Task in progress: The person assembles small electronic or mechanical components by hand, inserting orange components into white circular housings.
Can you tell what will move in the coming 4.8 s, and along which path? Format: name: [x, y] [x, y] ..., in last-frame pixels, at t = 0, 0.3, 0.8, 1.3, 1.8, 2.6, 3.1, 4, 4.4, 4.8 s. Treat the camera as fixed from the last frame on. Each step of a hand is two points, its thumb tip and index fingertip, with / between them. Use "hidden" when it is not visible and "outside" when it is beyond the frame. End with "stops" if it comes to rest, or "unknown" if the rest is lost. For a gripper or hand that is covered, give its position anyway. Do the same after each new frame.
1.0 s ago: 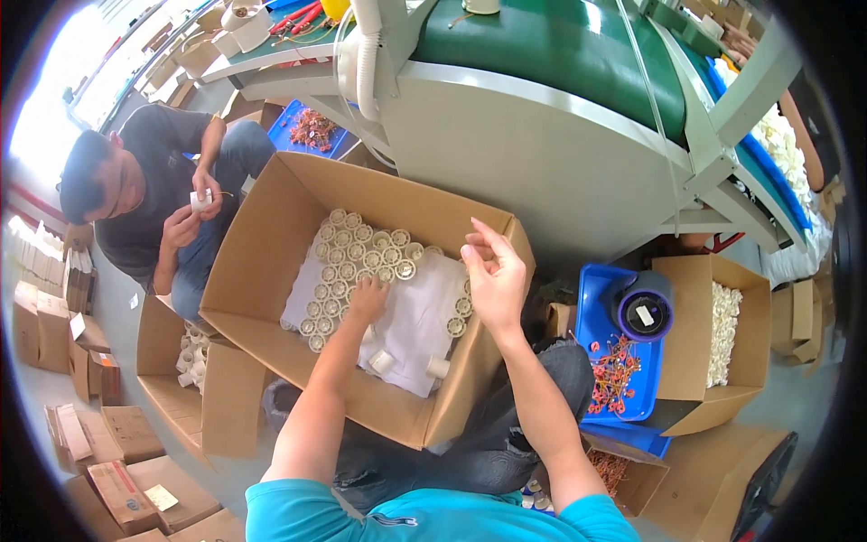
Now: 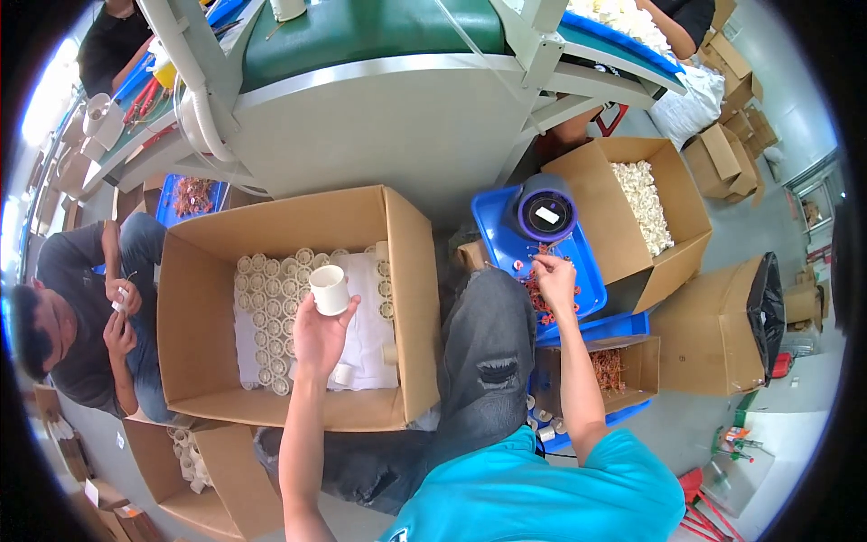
white circular housing: [329, 289] [315, 304] [319, 307] [315, 330] [300, 307] [332, 311] [327, 317] [328, 318] [325, 312] [281, 48]
orange component with wire leads: [520, 266] [512, 264] [491, 259] [320, 281] [298, 306] hidden hidden hidden hidden hidden
left hand: [308, 294]/[326, 277] [316, 304]/[319, 290] [343, 317]/[339, 298] [339, 354]/[336, 330] [324, 309]/[297, 291] [348, 320]/[330, 292] [359, 315]/[338, 292] [347, 320]/[330, 297] [339, 318]/[318, 292] [301, 72]/[270, 37]
right hand: [534, 261]/[536, 252] [521, 265]/[528, 260] [529, 247]/[530, 237] [350, 288]/[337, 278] [350, 288]/[341, 276] [338, 318]/[330, 310] [347, 315]/[338, 306] [338, 322]/[333, 319] [334, 314]/[325, 310] [346, 268]/[341, 248]

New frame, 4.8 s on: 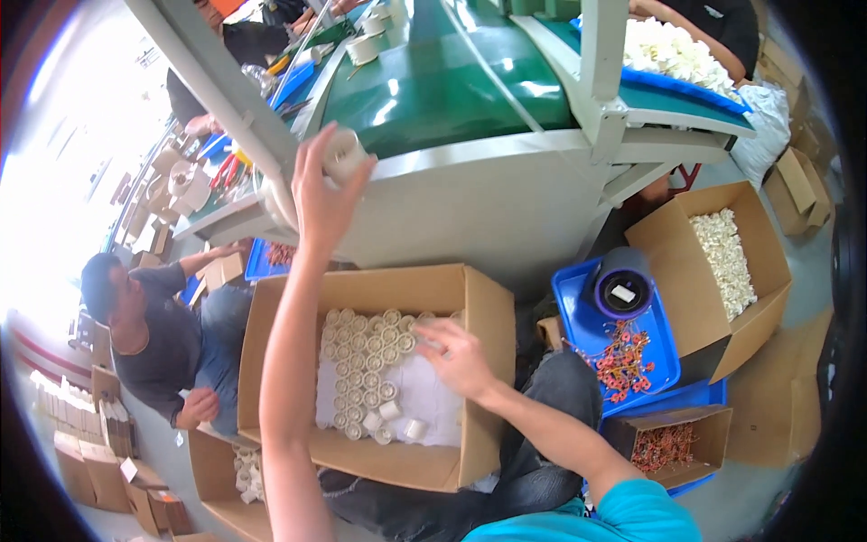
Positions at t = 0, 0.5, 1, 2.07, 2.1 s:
white circular housing: [343, 154] [339, 104] stops
left hand: [371, 165]/[335, 130] [357, 141]/[319, 120] [453, 395]/[457, 364] [397, 378]/[395, 361] [395, 378]/[395, 362]
right hand: [421, 347]/[418, 328] [433, 345]/[429, 322] [455, 317]/[452, 295] [609, 340]/[609, 333] [613, 343]/[612, 336]

